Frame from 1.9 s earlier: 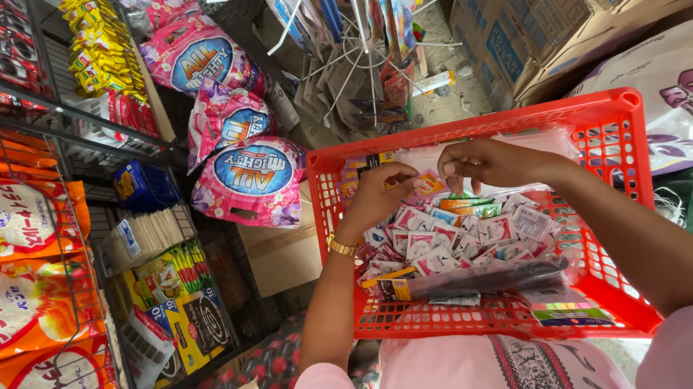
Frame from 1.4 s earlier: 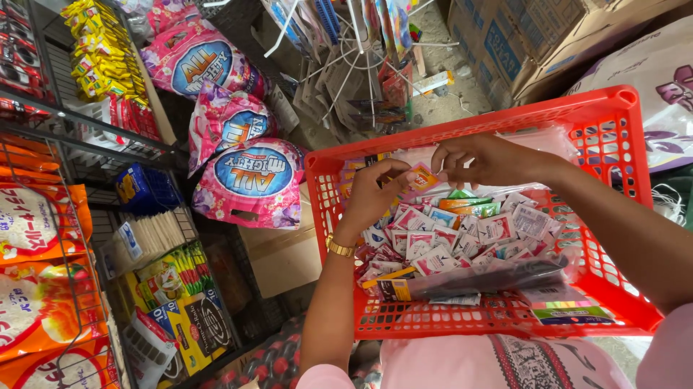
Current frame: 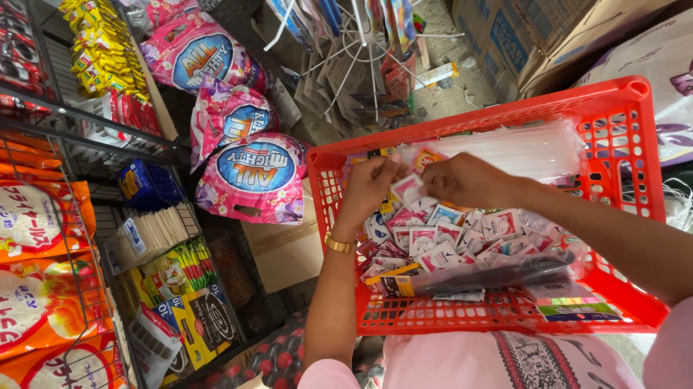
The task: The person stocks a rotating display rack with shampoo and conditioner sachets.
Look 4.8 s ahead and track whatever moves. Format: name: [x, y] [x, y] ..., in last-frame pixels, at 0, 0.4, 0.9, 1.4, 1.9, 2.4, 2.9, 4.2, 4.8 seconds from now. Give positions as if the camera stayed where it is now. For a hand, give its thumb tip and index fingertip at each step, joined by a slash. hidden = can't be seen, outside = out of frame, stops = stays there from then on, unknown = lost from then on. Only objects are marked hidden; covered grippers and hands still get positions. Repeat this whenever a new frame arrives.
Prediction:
white and pink sachet: [408, 190] [421, 172] [427, 189] [422, 124] [407, 47] outside outside hidden hidden
left hand: [398, 158]/[406, 169] [407, 168]/[412, 166] [416, 176]/[403, 158] [409, 126]/[407, 126] [370, 49]/[369, 27] outside outside [414, 170]/[415, 151] [427, 191]/[426, 187]
right hand: [427, 198]/[430, 191] [433, 168]/[437, 172] [439, 172]/[414, 150] [438, 123]/[430, 108] [434, 43]/[427, 15] outside outside [438, 180]/[419, 170] [444, 228]/[441, 222]

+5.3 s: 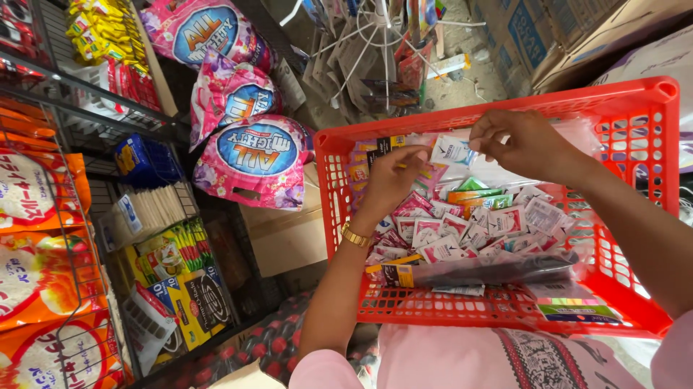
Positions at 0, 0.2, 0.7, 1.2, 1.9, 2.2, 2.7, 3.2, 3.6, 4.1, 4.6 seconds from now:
white and blue sachet: [454, 152] [450, 155] [450, 159] [450, 161] [435, 122] [421, 80] [403, 26] outside outside outside outside
white rotating wire display rack: [383, 30] [383, 30] [383, 30] [383, 30] [383, 30] [383, 30] outside hidden hidden hidden hidden
left hand: [425, 158]/[429, 151] [431, 163]/[432, 153] [434, 164]/[436, 158] [440, 171]/[437, 165] [416, 129]/[415, 119] [392, 84]/[394, 71] outside outside outside outside outside
right hand: [477, 147]/[477, 143] [469, 148]/[471, 145] [450, 171]/[445, 159] [451, 173]/[455, 165] [455, 127]/[447, 111] [446, 111]/[425, 78] [434, 68]/[414, 24] outside outside outside outside

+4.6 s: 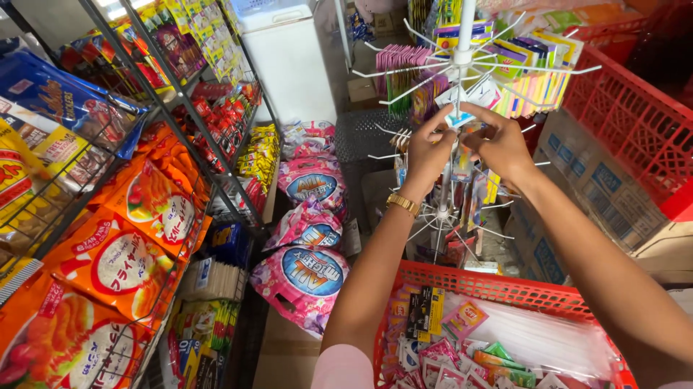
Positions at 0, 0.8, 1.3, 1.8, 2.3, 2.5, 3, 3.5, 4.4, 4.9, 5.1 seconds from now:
white and pink sachet: hidden hidden hidden hidden hidden hidden [484, 378] [479, 354] [475, 355] [476, 353] [471, 348]
left hand: [456, 132]/[453, 106] [469, 182]/[464, 152] [464, 334]/[477, 325] [447, 340]/[447, 334] outside outside outside/[464, 382] [464, 353]/[464, 347] [472, 342]/[471, 339] [469, 339]/[467, 338] [463, 335]/[461, 333]
right hand: [463, 140]/[460, 108] [470, 193]/[459, 167] [488, 347]/[473, 332] [515, 377]/[512, 377] outside outside [507, 382]/[502, 373] [504, 363]/[507, 363] [482, 358]/[489, 356] [480, 356]/[491, 356] [487, 352]/[479, 343]

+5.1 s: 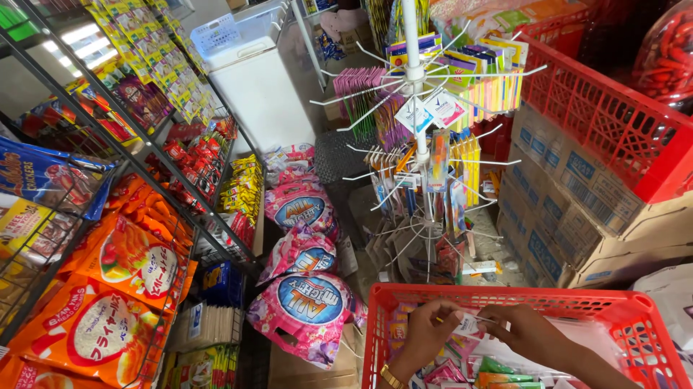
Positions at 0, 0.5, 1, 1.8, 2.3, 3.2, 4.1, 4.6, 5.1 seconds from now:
white and pink sachet: [469, 325] [468, 322] [465, 309] [422, 180] [424, 148] [425, 108] [423, 120] hidden hidden
left hand: [460, 313]/[459, 313] [459, 310]/[459, 311] [458, 312]/[454, 302] [407, 180]/[407, 171] [405, 146]/[405, 140] [434, 134]/[416, 101] [434, 183]/[426, 165] [472, 317]/[478, 305] [467, 388]/[464, 386]
right hand: [484, 327]/[477, 320] [486, 325]/[475, 314] [483, 325]/[466, 305] [438, 208]/[424, 179] [437, 178]/[424, 142] [435, 147]/[427, 106] [441, 191]/[437, 154] [493, 358]/[478, 347] outside

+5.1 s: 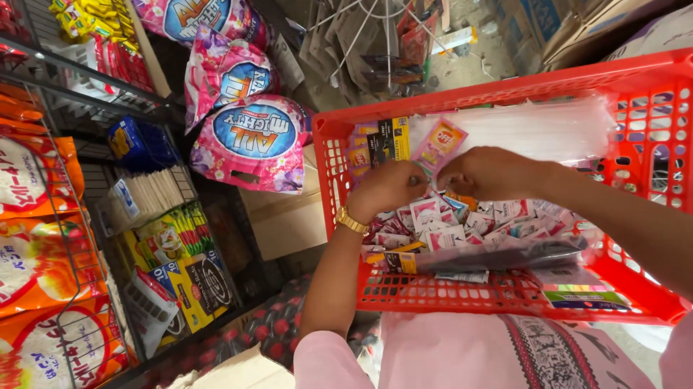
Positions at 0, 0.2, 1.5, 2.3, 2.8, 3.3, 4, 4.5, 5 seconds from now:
white and pink sachet: hidden hidden [441, 157] [452, 133] [437, 128] stops
white sachet with pink border: hidden hidden hidden hidden hidden hidden [443, 142] [446, 130] outside
left hand: [425, 185]/[422, 182] [422, 208]/[426, 186] [428, 149]/[430, 137] [404, 130]/[408, 117] [419, 188]/[421, 178] [418, 182]/[420, 172] [430, 151]/[424, 148] [437, 121]/[432, 112] outside
right hand: [451, 191]/[437, 188] [438, 213]/[429, 199] [455, 150]/[452, 145] [465, 139]/[465, 127] [444, 191]/[439, 182] [426, 200]/[433, 192] [459, 142]/[455, 137] [454, 132]/[456, 128] [477, 5]/outside

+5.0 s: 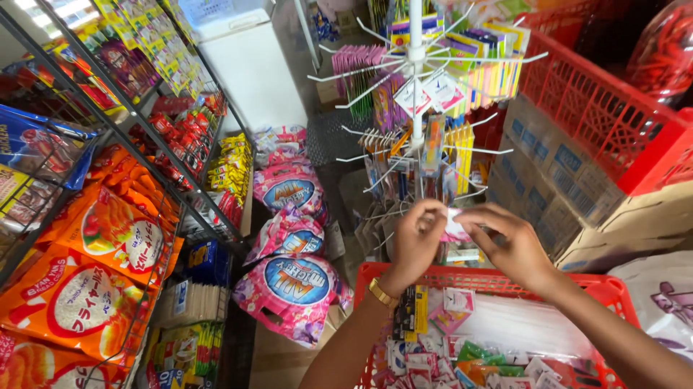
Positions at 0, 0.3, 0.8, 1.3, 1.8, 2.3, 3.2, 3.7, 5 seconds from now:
white sachet with pink border: [456, 225] [443, 159] [428, 147] [400, 122] [403, 109] [403, 88] hidden hidden hidden
left hand: [447, 217]/[447, 214] [427, 159]/[417, 146] [439, 152]/[420, 121] [407, 129]/[411, 121] [404, 116]/[412, 115] [409, 102]/[418, 112] [457, 324]/[453, 320] [437, 373]/[432, 368] [446, 326]/[445, 324]
right hand: [468, 232]/[457, 219] [452, 176]/[444, 152] [443, 154]/[440, 119] [415, 136]/[409, 113] [415, 130]/[405, 106] [415, 117]/[408, 86] [472, 330]/[458, 310] [474, 356]/[461, 345] [471, 319]/[469, 299]

